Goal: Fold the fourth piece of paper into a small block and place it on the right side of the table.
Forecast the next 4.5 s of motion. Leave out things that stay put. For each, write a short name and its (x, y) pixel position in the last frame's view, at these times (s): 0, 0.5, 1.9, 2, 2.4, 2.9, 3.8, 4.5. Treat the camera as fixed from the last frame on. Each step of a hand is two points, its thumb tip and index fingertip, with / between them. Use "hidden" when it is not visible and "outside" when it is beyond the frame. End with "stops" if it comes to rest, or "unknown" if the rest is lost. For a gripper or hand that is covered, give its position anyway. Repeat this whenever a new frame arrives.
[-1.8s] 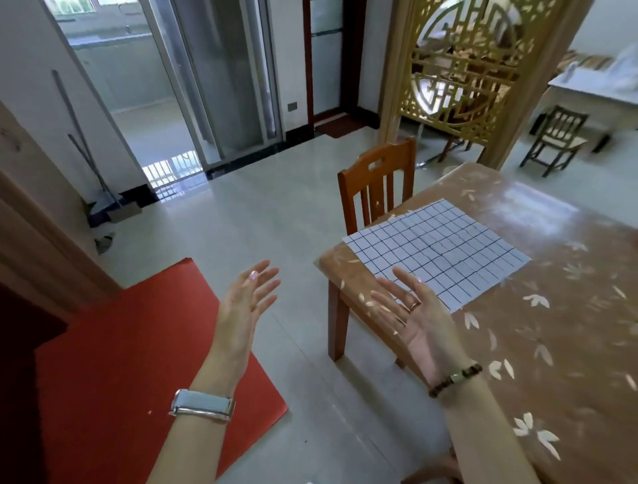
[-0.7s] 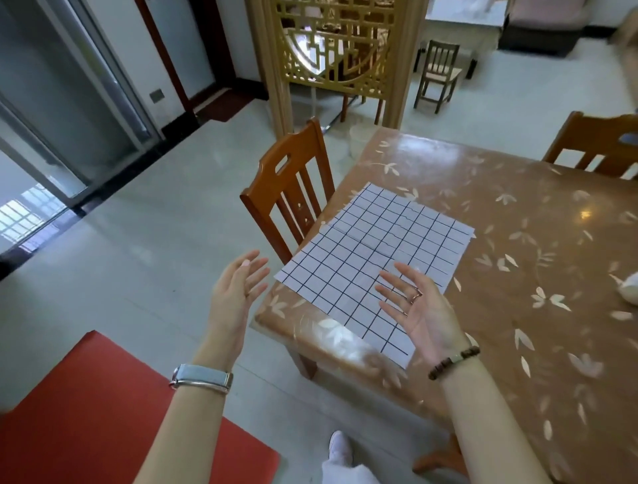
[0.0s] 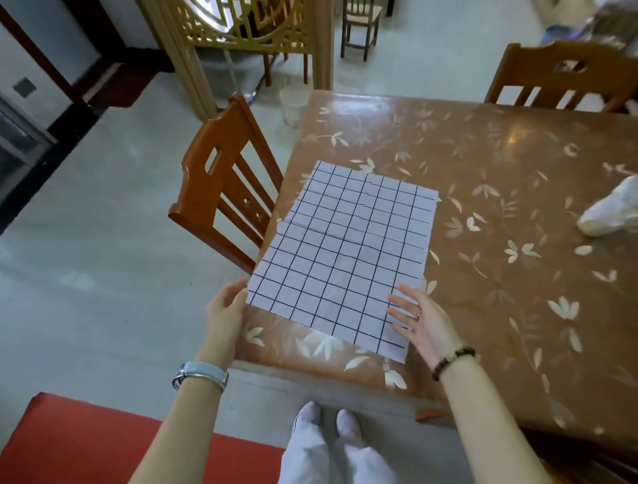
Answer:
white grid-patterned paper: (348, 250) (348, 250) (345, 248) (345, 250) (343, 258) (349, 289) (352, 278) (350, 274)
left hand: (243, 289)/(248, 280) (244, 290)/(244, 282) (246, 288)/(250, 282) (249, 284)/(249, 279) (247, 270)/(248, 264) (261, 263)/(263, 261) (285, 232)/(285, 235) (284, 231)/(279, 235)
right hand: (408, 286)/(395, 287) (408, 324)/(401, 329) (418, 335)/(415, 330) (422, 333)/(422, 328) (438, 314)/(437, 318) (450, 295)/(453, 308) (426, 243)/(427, 248) (421, 237)/(425, 244)

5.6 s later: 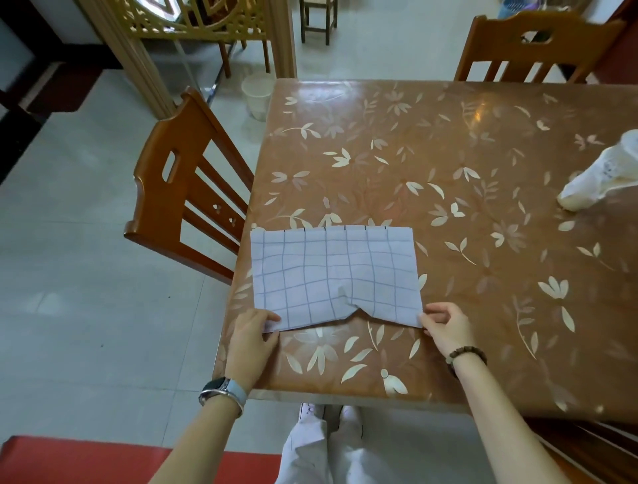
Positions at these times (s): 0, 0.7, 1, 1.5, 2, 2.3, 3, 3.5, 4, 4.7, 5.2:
white grid-patterned paper: (335, 275) (333, 273) (336, 276) (334, 284) (333, 284) (333, 284) (333, 284) (333, 284) (333, 284) (330, 284) (312, 281)
left hand: (274, 333)/(278, 323) (298, 329)/(297, 320) (285, 320)/(289, 323) (295, 335)/(292, 331) (341, 309)/(336, 284) (340, 303)/(331, 279) (303, 292)/(283, 271) (395, 334)/(391, 300) (408, 337)/(393, 317) (399, 338)/(393, 308) (349, 290)/(354, 280)
right hand: (418, 316)/(426, 309) (423, 311)/(429, 303) (433, 306)/(438, 298) (429, 313)/(430, 304) (349, 301)/(346, 275) (346, 296)/(346, 270) (373, 278)/(380, 255) (436, 311)/(443, 300) (422, 329)/(425, 328) (411, 308)/(419, 303) (406, 287)/(402, 289)

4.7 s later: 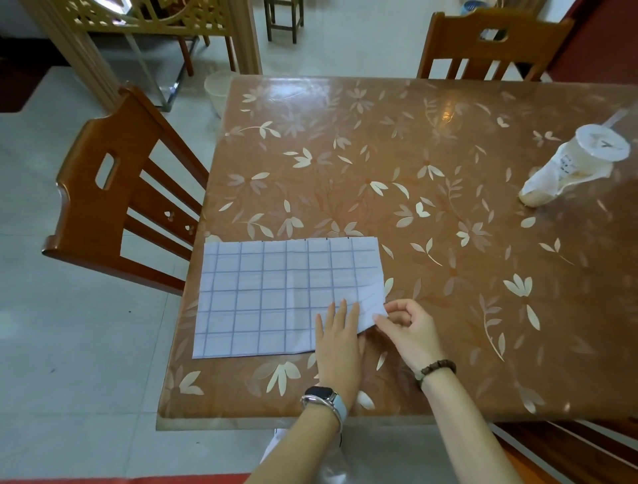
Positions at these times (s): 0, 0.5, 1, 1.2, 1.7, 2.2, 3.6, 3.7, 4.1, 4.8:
white grid-patterned paper: (290, 294) (267, 293) (248, 299) (249, 298) (246, 301) (238, 304) stops
left hand: (366, 349)/(359, 316) (305, 303)/(313, 290) (229, 329)/(217, 320) (212, 337)/(201, 330) (192, 353)/(193, 351) (183, 357)/(184, 359) (272, 332)/(248, 289) (276, 340)/(246, 289) (277, 351)/(244, 288) (236, 372)/(244, 345)
right hand: (376, 317)/(384, 311) (369, 295)/(366, 296) (288, 301)/(285, 285) (272, 314)/(266, 287) (261, 323)/(256, 293) (258, 318)/(255, 283) (269, 297)/(280, 255) (269, 313)/(280, 267) (276, 349)/(286, 302) (281, 351)/(269, 347)

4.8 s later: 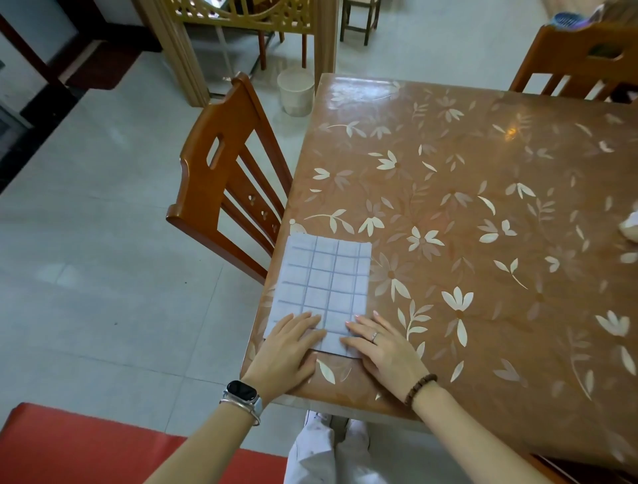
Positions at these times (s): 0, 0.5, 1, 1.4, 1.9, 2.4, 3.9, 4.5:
white grid-patterned paper: (320, 292) (320, 292) (321, 288) (323, 293) (332, 299) (332, 287) (333, 280) (332, 281)
left hand: (313, 358)/(322, 333) (319, 337)/(321, 339) (320, 346)/(322, 334) (311, 368)/(324, 337) (290, 330)/(297, 318) (291, 313)/(293, 313) (327, 293)/(325, 272) (324, 290)/(307, 269)
right hand: (360, 346)/(346, 340) (375, 347)/(356, 335) (362, 334)/(350, 329) (372, 343)/(350, 323) (395, 335)/(355, 321) (377, 312)/(373, 313) (375, 274)/(380, 267) (342, 294)/(356, 260)

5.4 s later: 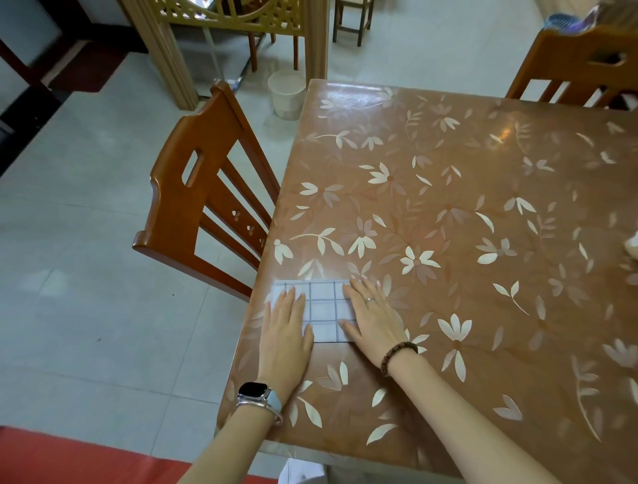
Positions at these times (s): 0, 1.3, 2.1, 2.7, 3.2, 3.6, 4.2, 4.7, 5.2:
white grid-patterned paper: (318, 310) (332, 320) (371, 339) (401, 378) (510, 434) outside outside hidden hidden
left hand: (308, 320)/(304, 298) (314, 324)/(323, 323) (336, 336)/(343, 329) (360, 363)/(364, 355) (460, 382)/(473, 380) outside outside unknown
right hand: (340, 312)/(346, 278) (363, 320)/(364, 309) (397, 327)/(386, 322) (433, 363)/(430, 350) (545, 440)/(552, 432) outside outside unknown

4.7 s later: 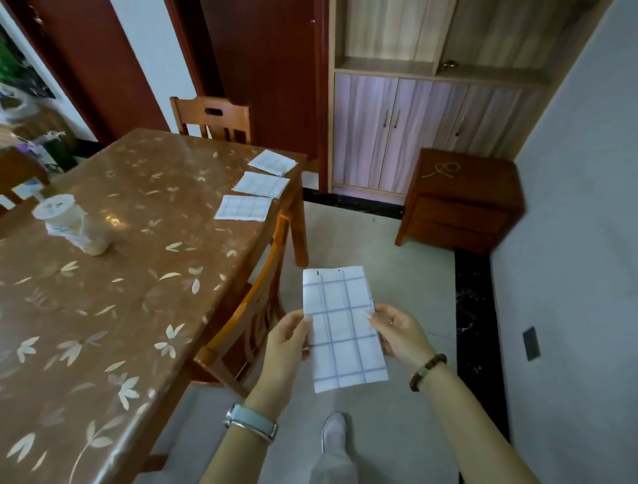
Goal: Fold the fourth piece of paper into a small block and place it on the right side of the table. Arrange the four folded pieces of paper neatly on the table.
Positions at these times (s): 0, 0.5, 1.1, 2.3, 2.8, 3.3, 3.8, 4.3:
white grid-patterned paper: (343, 327) (355, 249) (347, 205) (269, 161) (230, 194) (225, 223) stops
left hand: (308, 318)/(319, 316) (325, 239)/(334, 239) (323, 196)/(328, 195) (248, 165)/(254, 162) (214, 203)/(216, 199) (210, 235)/(208, 229) (207, 238)/(201, 237) (197, 205)/(194, 204)
right hand: (366, 315)/(361, 312) (375, 238)/(371, 234) (363, 194)/(359, 192) (276, 155)/(273, 151) (236, 184)/(232, 184) (230, 214)/(226, 214) (229, 214)/(223, 214) (223, 177)/(220, 179)

